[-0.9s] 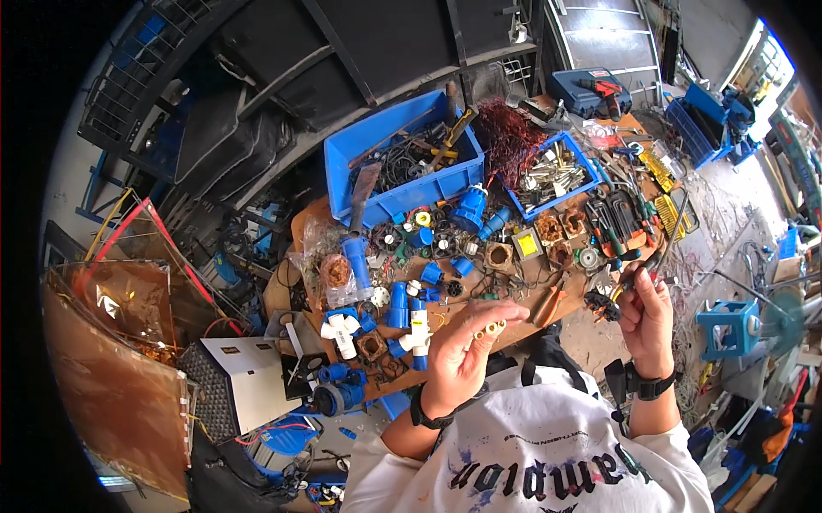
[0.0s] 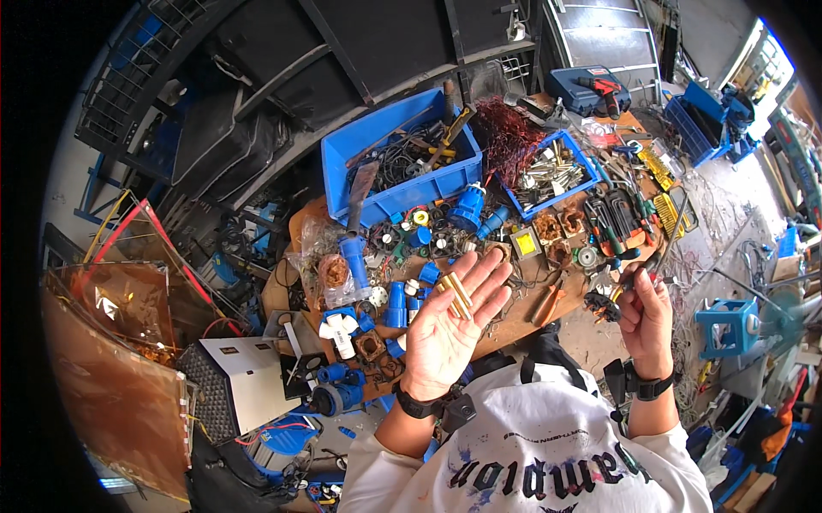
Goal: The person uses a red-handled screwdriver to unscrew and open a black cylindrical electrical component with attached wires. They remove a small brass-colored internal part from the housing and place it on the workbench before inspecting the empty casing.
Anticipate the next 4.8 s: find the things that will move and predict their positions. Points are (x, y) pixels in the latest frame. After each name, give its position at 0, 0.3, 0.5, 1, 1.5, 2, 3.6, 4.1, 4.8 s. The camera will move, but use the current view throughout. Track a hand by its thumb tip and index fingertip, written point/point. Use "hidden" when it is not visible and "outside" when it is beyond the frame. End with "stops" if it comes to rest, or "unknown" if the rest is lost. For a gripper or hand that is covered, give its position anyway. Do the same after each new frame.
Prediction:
bunch of brass pins: (456, 296) (457, 299) (457, 301) (463, 293) (444, 313) (461, 300) hidden hidden hidden
black cable with colored wires: (652, 262) (652, 262) (651, 264) (649, 265) (649, 264) (648, 265) (751, 238) (667, 223) (640, 258)
round black connector housing: (596, 303) (595, 302) (594, 303) (591, 304) (591, 306) (590, 305) (719, 258) (631, 262) (580, 311)
left hand: (449, 287)/(477, 254) (449, 287)/(475, 255) (444, 286)/(479, 254) (436, 287)/(469, 256) (426, 281)/(459, 261) (445, 283)/(461, 266) (523, 217)/(528, 217) (632, 270)/(613, 236) (601, 324)/(569, 272)
right hand: (643, 272)/(631, 272) (643, 272)/(632, 272) (642, 274)/(630, 272) (638, 277)/(627, 275) (638, 278)/(628, 275) (637, 278)/(627, 275) (744, 242)/(738, 244) (662, 230)/(657, 237) (625, 274)/(617, 267)

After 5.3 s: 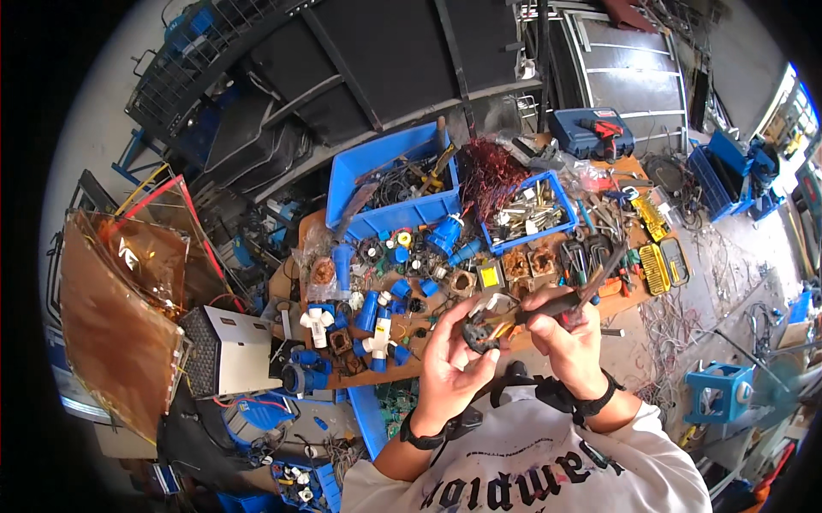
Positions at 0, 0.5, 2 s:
black cable with colored wires: (563, 303) (610, 282) (624, 292)
right hand: (532, 326)/(531, 310) (590, 290)/(583, 277) (625, 289)/(611, 285)

